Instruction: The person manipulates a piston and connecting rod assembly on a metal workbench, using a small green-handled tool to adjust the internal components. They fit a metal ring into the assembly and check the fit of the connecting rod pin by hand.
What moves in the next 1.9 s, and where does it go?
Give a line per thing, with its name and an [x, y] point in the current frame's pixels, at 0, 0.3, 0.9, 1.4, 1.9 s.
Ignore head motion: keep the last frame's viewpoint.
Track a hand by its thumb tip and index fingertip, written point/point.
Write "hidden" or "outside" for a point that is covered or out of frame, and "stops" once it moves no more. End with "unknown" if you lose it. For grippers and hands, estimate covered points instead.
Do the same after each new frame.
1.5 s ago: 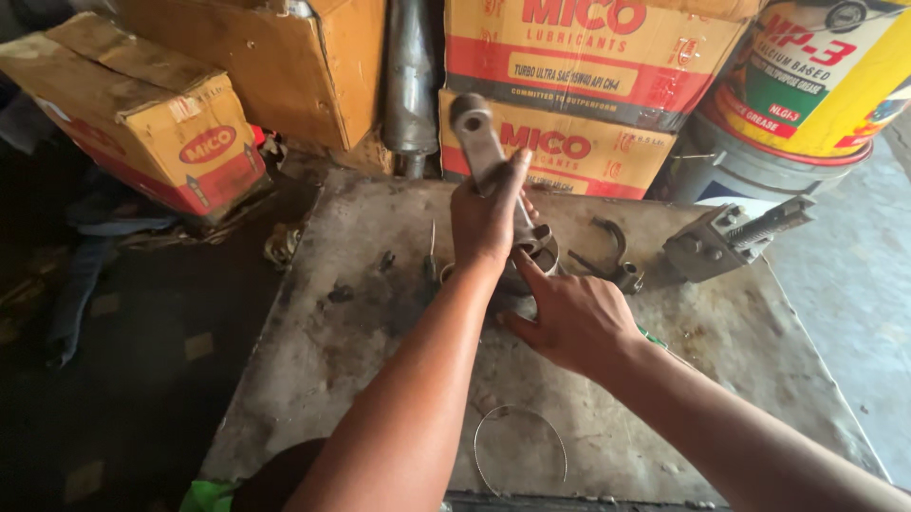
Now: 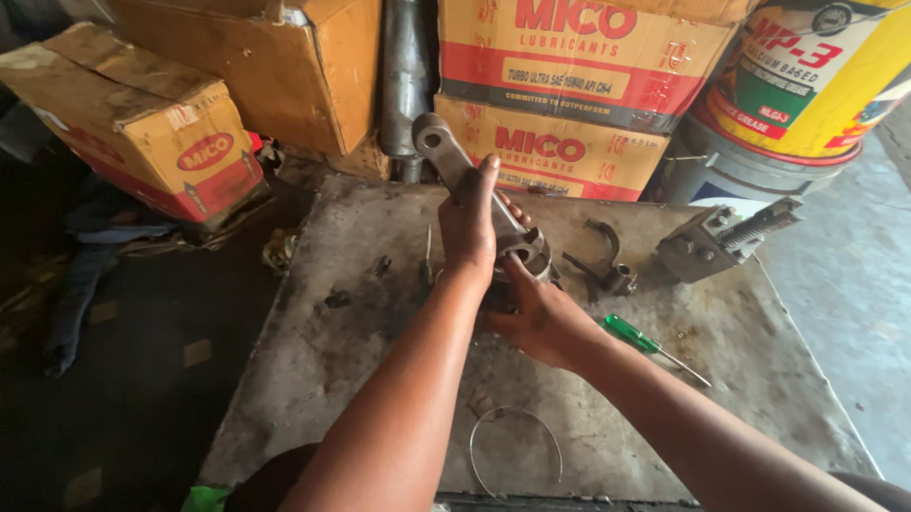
metal connecting rod: [481, 196] [474, 195] [482, 193] [508, 173] [503, 135]
left hand: [491, 161]/[498, 182] [485, 160]/[490, 176] [495, 156]/[504, 177] [522, 133]/[533, 190] [514, 127]/[546, 160]
right hand: [478, 319]/[494, 245] [492, 303]/[495, 257] [501, 320]/[508, 257] [507, 267]/[507, 264] [530, 227]/[528, 224]

